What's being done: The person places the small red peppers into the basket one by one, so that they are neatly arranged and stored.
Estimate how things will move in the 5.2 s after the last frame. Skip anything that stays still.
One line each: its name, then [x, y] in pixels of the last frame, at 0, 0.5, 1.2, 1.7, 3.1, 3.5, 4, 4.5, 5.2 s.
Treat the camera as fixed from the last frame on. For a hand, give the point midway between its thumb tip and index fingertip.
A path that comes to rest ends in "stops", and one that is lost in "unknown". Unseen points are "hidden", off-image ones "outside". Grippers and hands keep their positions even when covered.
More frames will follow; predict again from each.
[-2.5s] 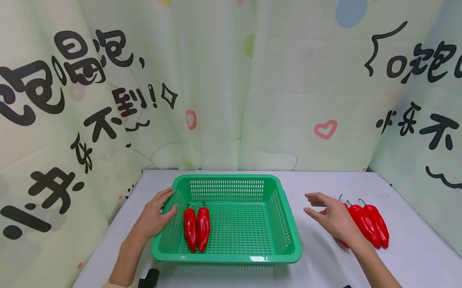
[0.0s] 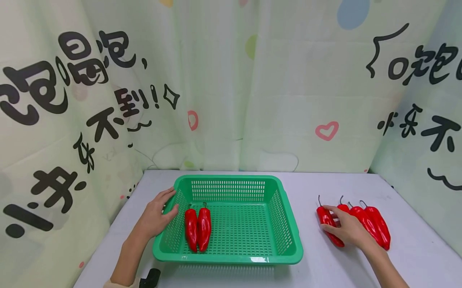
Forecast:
small red pepper: [329, 226] [327, 225] [325, 220] [320, 213] [299, 201] [290, 198] [279, 195] [268, 193] [258, 189]
right hand: [328, 216] [328, 214] [326, 209] [321, 203] [301, 191] [292, 188] [280, 185] [270, 183] [260, 180]

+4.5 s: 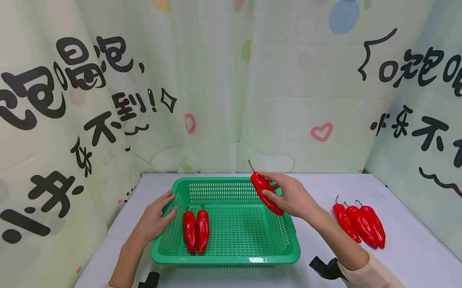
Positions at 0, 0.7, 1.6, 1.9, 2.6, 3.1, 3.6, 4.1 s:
small red pepper: [266, 194] [256, 190] [241, 195] [238, 199] [229, 204] [228, 208] [225, 215] [224, 219]
right hand: [267, 184] [258, 182] [242, 186] [239, 190] [230, 197] [229, 202] [227, 208] [225, 209]

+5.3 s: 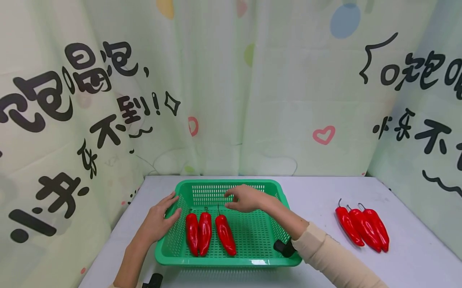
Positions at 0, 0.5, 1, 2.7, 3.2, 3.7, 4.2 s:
right hand: [232, 201] [236, 197] [243, 197] [265, 204] [275, 204] [287, 204] [300, 207]

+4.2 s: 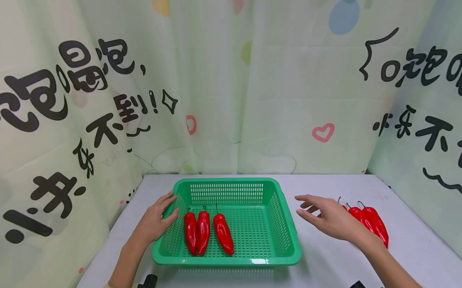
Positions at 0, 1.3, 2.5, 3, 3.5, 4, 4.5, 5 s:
right hand: [299, 206] [320, 210] [336, 211] [343, 212] [344, 213] [342, 216] stops

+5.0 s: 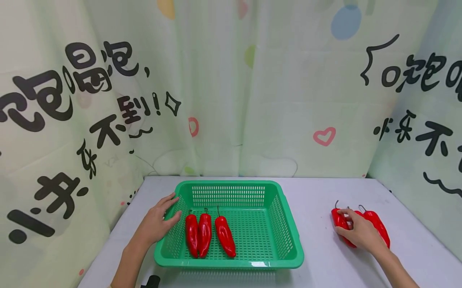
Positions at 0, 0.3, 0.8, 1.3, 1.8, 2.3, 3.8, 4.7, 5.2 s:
small red pepper: [343, 227] [341, 225] [337, 220] [330, 216] [322, 212] [312, 210] [284, 209] [266, 209] [259, 213]
right hand: [342, 220] [341, 217] [337, 212] [329, 209] [321, 206] [310, 204] [282, 204] [265, 204] [257, 209]

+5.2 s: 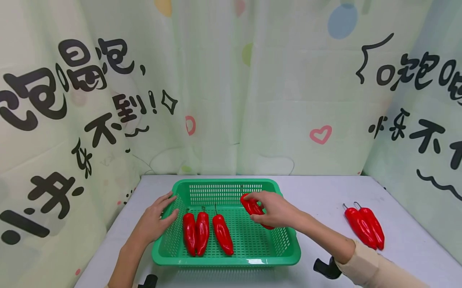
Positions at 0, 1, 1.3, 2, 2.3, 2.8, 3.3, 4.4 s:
small red pepper: [256, 211] [246, 223] [243, 225] [235, 229] [231, 234] stops
right hand: [254, 207] [245, 222] [242, 223] [236, 222] [235, 222] [237, 220] [239, 211] [248, 209]

